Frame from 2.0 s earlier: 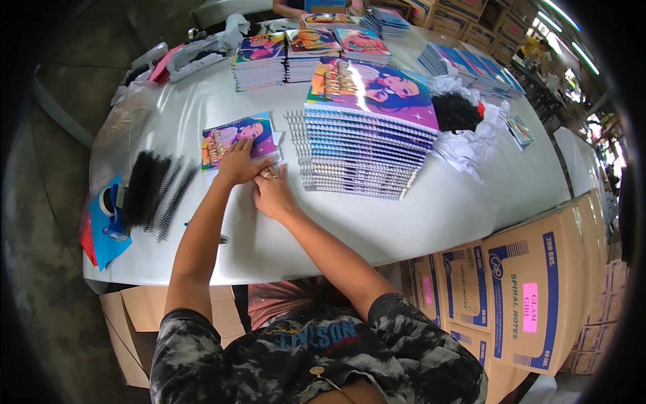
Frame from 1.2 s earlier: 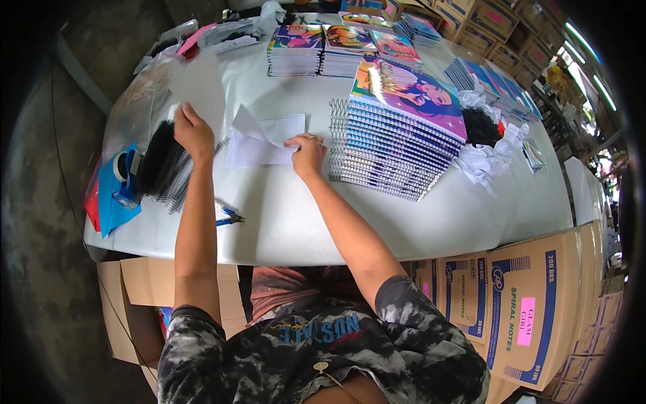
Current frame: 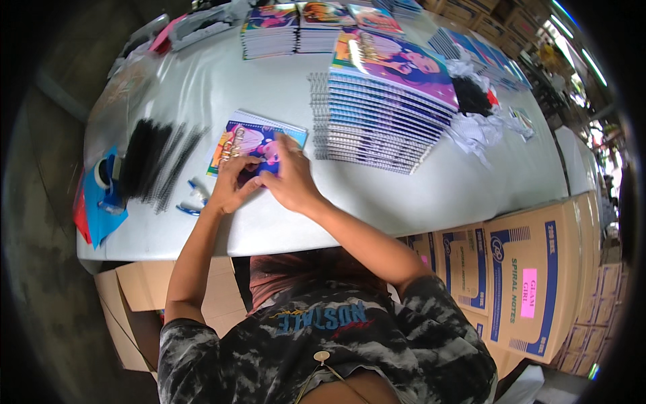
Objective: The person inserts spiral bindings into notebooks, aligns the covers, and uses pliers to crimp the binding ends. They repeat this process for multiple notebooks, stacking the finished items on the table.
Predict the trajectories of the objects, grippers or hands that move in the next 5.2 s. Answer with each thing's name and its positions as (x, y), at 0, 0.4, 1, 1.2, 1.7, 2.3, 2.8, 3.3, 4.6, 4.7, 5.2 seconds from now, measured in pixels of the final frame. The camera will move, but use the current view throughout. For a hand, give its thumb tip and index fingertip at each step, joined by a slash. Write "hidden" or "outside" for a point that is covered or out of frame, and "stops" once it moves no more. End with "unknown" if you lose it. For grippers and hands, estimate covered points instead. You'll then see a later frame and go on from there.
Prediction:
colorful Glam Girl notebook: (257, 149) (254, 169) (256, 188) (271, 189) (294, 179) (284, 187) (287, 185) (303, 178) (300, 187) (305, 187) (291, 191)
Glam Girl front cover sheet: (256, 151) (253, 171) (246, 187) hidden hidden hidden hidden hidden hidden hidden hidden
black spiral binding coil: hidden hidden hidden hidden hidden hidden (184, 156) (197, 152) (216, 172) (219, 165) hidden
left hand: (262, 183)/(257, 163) (296, 221)/(265, 182) (229, 233)/(228, 218) (208, 220)/(201, 202) (258, 194)/(254, 180) (180, 155)/(169, 151) (165, 158)/(158, 159) (201, 150)/(209, 155) (225, 165)/(222, 168) (225, 170)/(223, 164) (211, 162)/(219, 162)
right hand: (264, 168)/(285, 133) (260, 162)/(276, 130) (301, 202)/(313, 175) (309, 194)/(308, 174) (324, 178)/(331, 168) (318, 186)/(312, 172) (313, 192)/(303, 174) (328, 182)/(323, 164) (334, 191)/(325, 178) (333, 194)/(325, 178) (318, 201)/(307, 184)

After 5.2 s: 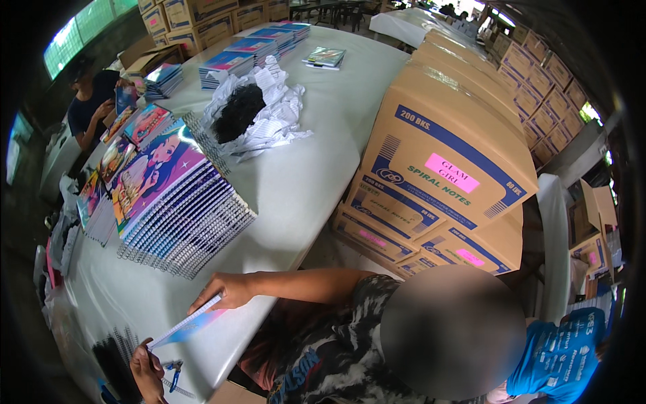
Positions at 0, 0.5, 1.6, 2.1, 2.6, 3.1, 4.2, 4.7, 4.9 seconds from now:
colorful Glam Girl notebook: (189, 324) (194, 326) (199, 316) (200, 325) (200, 320) (201, 320) (201, 327) (204, 334) (205, 334)
black spiral binding coil: hidden hidden (158, 353) (152, 359) (149, 356) (154, 356) (152, 357) (153, 365) (154, 368)
left hand: (142, 347)/(149, 340) (156, 354)/(155, 355) (164, 345)/(150, 334) (156, 349)/(149, 341) (154, 352)/(151, 343) (157, 349)/(146, 337) (160, 350)/(149, 340) (166, 353)/(158, 349) (171, 354)/(161, 349)
right hand: (210, 312)/(192, 311) (215, 310)/(199, 307) (217, 295)/(201, 295) (218, 309)/(200, 307) (222, 306)/(206, 304) (222, 305)/(205, 305) (223, 312)/(205, 311) (225, 313)/(206, 315) (223, 314)/(204, 317)

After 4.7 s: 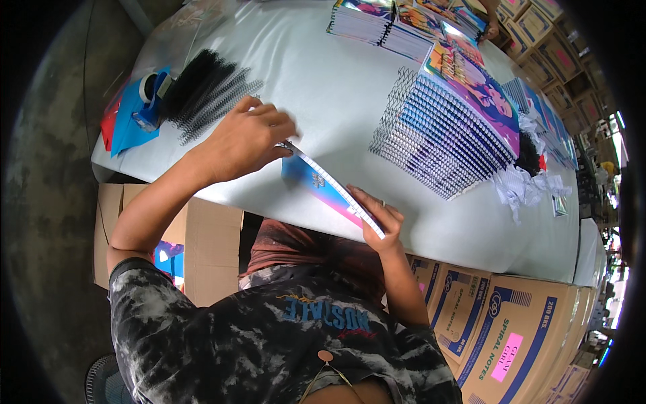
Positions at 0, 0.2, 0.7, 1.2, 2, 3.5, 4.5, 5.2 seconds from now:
colorful Glam Girl notebook: (328, 188) (328, 191) (331, 193) (327, 200) (366, 201) (362, 188) (380, 193) (466, 333)
black spiral binding coil: (252, 131) (247, 133) (241, 125) (262, 146) (285, 148) (296, 138) (302, 156) (338, 187)
left hand: (287, 149)/(290, 138) (286, 155)/(288, 140) (304, 180)/(296, 126) (302, 213)/(281, 145) (334, 181)/(315, 106) (331, 234)/(336, 166) (341, 258)/(356, 200) (344, 202)/(360, 187)
right hand: (362, 206)/(357, 187) (361, 205)/(355, 186) (362, 203)/(358, 186) (345, 212)/(347, 192) (349, 195)/(347, 176) (339, 195)/(341, 173) (332, 197)/(350, 156) (347, 204)/(334, 163)

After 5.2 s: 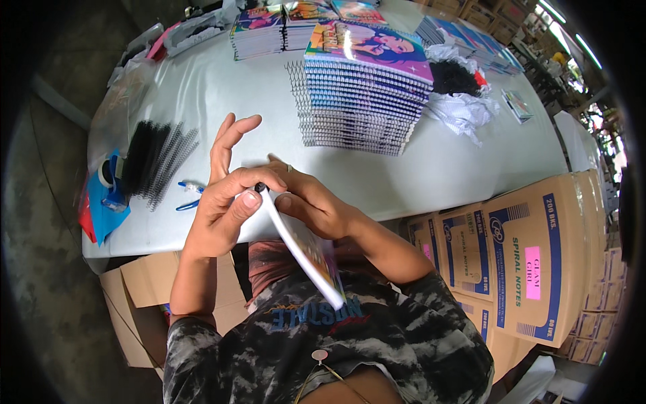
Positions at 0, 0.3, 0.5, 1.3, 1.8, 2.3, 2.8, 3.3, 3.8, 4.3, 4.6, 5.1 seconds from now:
colorful Glam Girl notebook: (303, 242) (280, 199) (276, 192) outside (383, 37) (366, 55) (369, 64) (357, 55) stops
Glam Girl front cover sheet: (315, 252) (300, 195) (300, 191) (356, 4) (367, 44) (352, 69) (354, 79) (364, 64) hidden hidden hidden hidden
black spiral binding coil: (261, 188) (285, 155) (287, 143) (375, 53) (363, 67) (338, 102) (340, 117) hidden hidden hidden hidden hidden
tall stack of spiral notebooks: (363, 89) (363, 89) (363, 89) (363, 89) (363, 89) (349, 95) (353, 102) (362, 103) stops
blue-handled pliers: (192, 195) (192, 195) (192, 195) (192, 195) (192, 195) (192, 195) (192, 195) (192, 195) (192, 195) (192, 195) (210, 178) (249, 181)
left hand: (263, 196)/(278, 179) (268, 159)/(276, 147) (271, 146)/(278, 138) (285, 24)/(256, 17) (292, 38)/(293, 56) (300, 106)/(315, 109) (291, 112)/(315, 113) (238, 114)/(255, 116) (203, 307)/(198, 305) (215, 238)/(203, 228) (230, 189)/(210, 185) (250, 196)/(242, 179)
right hand: (278, 198)/(256, 170) (288, 164)/(290, 158) (294, 152)/(293, 145) (434, 47)/(449, 42) (421, 73)/(433, 67) (415, 108)/(388, 108) (411, 128)/(390, 123) (428, 152)/(420, 137) (319, 253)/(258, 281) (188, 292)/(160, 291) (254, 108)/(253, 95) (242, 166)/(239, 171)

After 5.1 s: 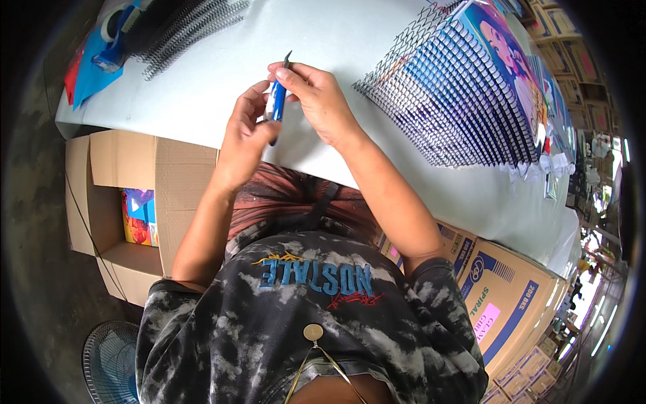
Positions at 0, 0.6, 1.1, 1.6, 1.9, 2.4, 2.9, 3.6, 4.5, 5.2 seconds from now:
blue-handled pliers: (278, 96) (335, 129) (365, 132) (358, 129) (359, 126) (353, 120) (359, 128) (358, 120) (375, 118) (372, 118)
left hand: (268, 112)/(266, 86) (327, 107)/(362, 119) (360, 114)/(388, 132) (356, 109)/(382, 128) (352, 108)/(377, 127) (352, 102)/(373, 128) (358, 104)/(378, 131) (357, 99)/(376, 128) (365, 95)/(391, 125) (369, 96)/(391, 127)
right hand: (278, 74)/(268, 75) (369, 96)/(365, 80) (363, 91)/(365, 79) (361, 82)/(363, 80) (362, 81)/(362, 77) (361, 80)/(362, 74) (364, 81)/(364, 77) (366, 74)/(370, 74) (378, 75)/(370, 76) (379, 70)/(366, 69)

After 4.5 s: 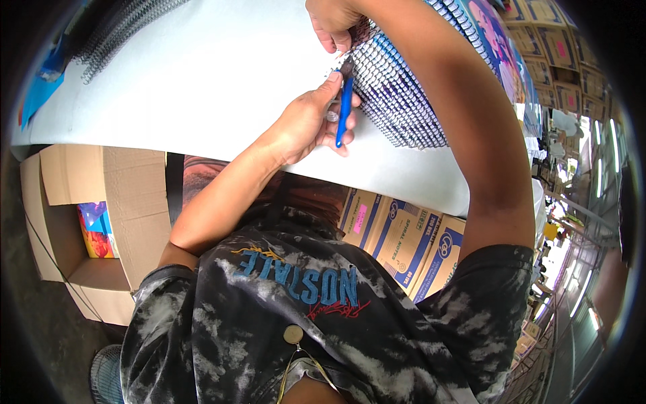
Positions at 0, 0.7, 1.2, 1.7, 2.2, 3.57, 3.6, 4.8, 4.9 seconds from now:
blue-handled pliers: (344, 99) (341, 99) (346, 96) (346, 88) (346, 75) (334, 102) (332, 100) (322, 80) (314, 106)
left hand: (332, 74)/(359, 106) (338, 75)/(360, 107) (345, 65)/(367, 100) (349, 64)/(372, 98) (354, 78)/(348, 92) (327, 72)/(362, 101) (326, 72)/(358, 102) (326, 84)/(316, 96) (316, 80)/(337, 106)
right hand: (345, 52)/(336, 54) (348, 47)/(331, 46) (345, 43)/(332, 45) (357, 39)/(361, 35) (363, 31)/(352, 34) (362, 29)/(336, 32) (362, 30)/(336, 32) (356, 28)/(332, 31) (355, 27)/(331, 30)

